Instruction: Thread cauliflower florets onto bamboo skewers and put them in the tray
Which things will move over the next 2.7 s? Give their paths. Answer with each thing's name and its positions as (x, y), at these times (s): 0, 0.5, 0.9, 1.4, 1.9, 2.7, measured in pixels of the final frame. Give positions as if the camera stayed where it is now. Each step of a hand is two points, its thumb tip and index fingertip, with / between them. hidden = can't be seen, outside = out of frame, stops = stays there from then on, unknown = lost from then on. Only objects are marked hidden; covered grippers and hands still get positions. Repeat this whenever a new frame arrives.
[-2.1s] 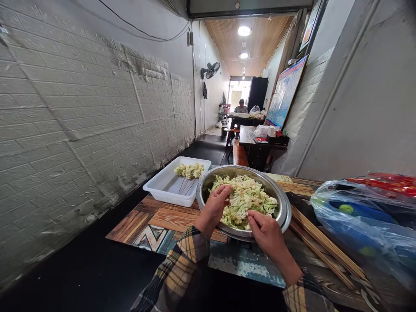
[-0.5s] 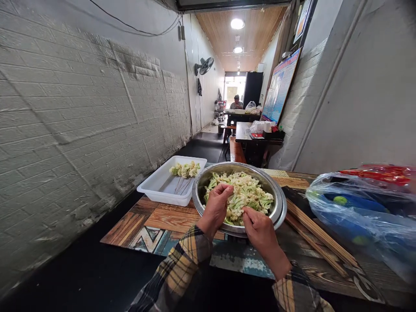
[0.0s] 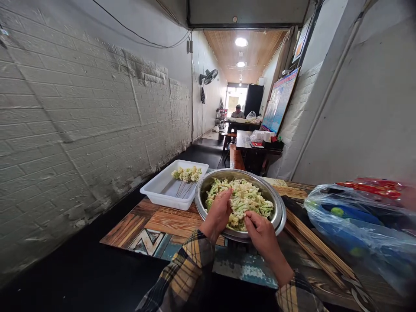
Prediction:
bamboo skewer loaded with cauliflower: (237, 211) (234, 208) (235, 208) (236, 208) (234, 208) (249, 183)
left hand: (234, 189)/(236, 191) (232, 190)/(230, 192) (235, 191)/(233, 193) (236, 192)/(236, 194) (230, 189)/(233, 191) (251, 220)/(252, 221)
right hand: (246, 216)/(241, 217) (244, 216)/(239, 222) (244, 216)/(238, 218) (244, 217)/(239, 220) (244, 216)/(239, 222) (250, 200)/(244, 204)

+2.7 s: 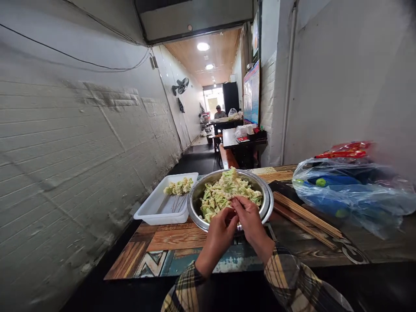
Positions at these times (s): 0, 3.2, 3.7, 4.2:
bamboo skewer loaded with cauliflower: (230, 184) (177, 188) (178, 187) (171, 185)
left hand: (239, 217)/(241, 217) (174, 189)/(174, 180) (172, 189)/(177, 183) (194, 183)/(194, 178)

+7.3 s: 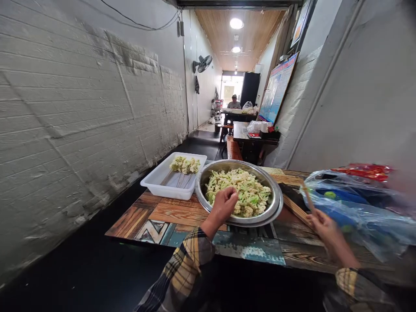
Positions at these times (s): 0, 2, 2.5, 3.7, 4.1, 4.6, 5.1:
single bamboo skewer: hidden hidden (272, 215) (275, 215) (262, 212) (257, 213) (256, 214)
cauliflower floret with green stem: hidden (228, 188) (229, 186) (237, 185) (238, 188) stops
left hand: (235, 196)/(234, 202) (228, 189)/(229, 185) (229, 187)/(229, 183) (239, 186)/(235, 185) (239, 187)/(235, 187) (240, 189)/(237, 188) (239, 190)/(238, 188)

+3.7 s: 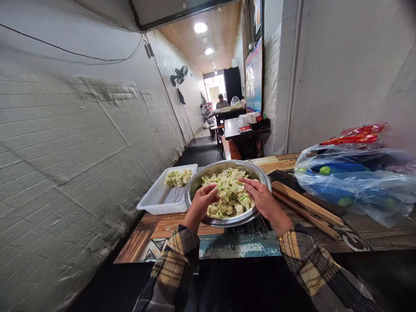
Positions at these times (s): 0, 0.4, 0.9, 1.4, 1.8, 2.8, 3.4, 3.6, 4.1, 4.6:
single bamboo skewer: (258, 211) (244, 211) (242, 212) (238, 214) (237, 214) (237, 212) (239, 214) (238, 213) (239, 216) (241, 217)
left hand: (220, 190)/(219, 189) (217, 192)/(217, 191) (218, 193)/(219, 192) (219, 195)/(220, 192) (219, 195)/(220, 192) (217, 196)/(217, 192) (220, 195)/(220, 189) (216, 193)/(221, 190) (219, 194)/(221, 197) (221, 196)/(221, 201)
right hand: (243, 184)/(237, 181) (232, 202)/(226, 193) (233, 205)/(224, 194) (230, 207)/(220, 197) (230, 207)/(220, 197) (230, 206)/(220, 197) (231, 206)/(223, 198) (231, 206)/(223, 199) (229, 204)/(228, 209) (230, 204)/(229, 210)

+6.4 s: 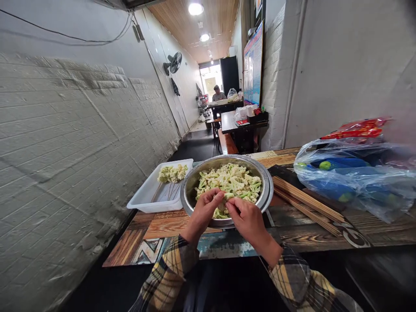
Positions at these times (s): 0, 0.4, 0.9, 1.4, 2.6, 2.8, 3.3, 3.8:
single bamboo skewer: (244, 232) (262, 230) (263, 231) (256, 233) (250, 238) stops
cauliflower floret with green stem: (226, 198) (256, 183) (253, 184) (234, 197) (227, 201) stops
left hand: (223, 193)/(224, 199) (226, 181)/(228, 180) (230, 184)/(232, 184) (218, 191)/(212, 189) (220, 195)/(216, 194) (215, 192)/(212, 191) (211, 191)/(207, 191) (211, 191)/(207, 191)
right hand: (229, 204)/(227, 209) (256, 187)/(250, 191) (256, 189)/(251, 194) (239, 200)/(236, 210) (229, 207)/(230, 213) (229, 209)/(230, 215) stops

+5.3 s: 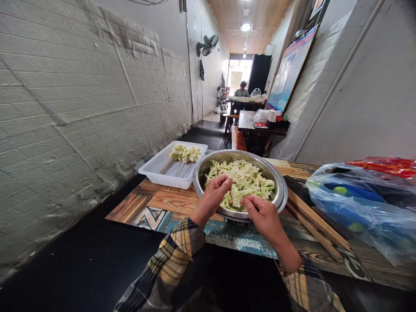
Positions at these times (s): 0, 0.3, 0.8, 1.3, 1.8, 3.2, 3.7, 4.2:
single bamboo skewer: (263, 231) (263, 231) (263, 227) (263, 225) (257, 225) (278, 210) (277, 208) (270, 210)
cauliflower floret with green stem: (242, 193) (242, 194) (244, 194) (246, 189) (241, 188) (271, 174) (270, 177) (258, 182)
pale cauliflower floret: (233, 180) (235, 181) (237, 183) (239, 181) (238, 180) (270, 167) (268, 169) (256, 174)
small cauliflower floret: hidden hidden hidden hidden hidden hidden (244, 174) (235, 174)
left hand: (234, 179)/(231, 191) (234, 180)/(231, 189) (236, 181)/(232, 191) (235, 177)/(235, 188) (240, 181)/(236, 189) (240, 173)/(241, 172) (242, 179)/(243, 182) (236, 171)/(232, 174)
right hand: (245, 200)/(242, 207) (245, 201)/(242, 207) (247, 200)/(245, 209) (247, 194)/(245, 203) (242, 197)/(239, 199) (270, 179)/(264, 183) (269, 182)/(263, 186) (260, 190)/(258, 201)

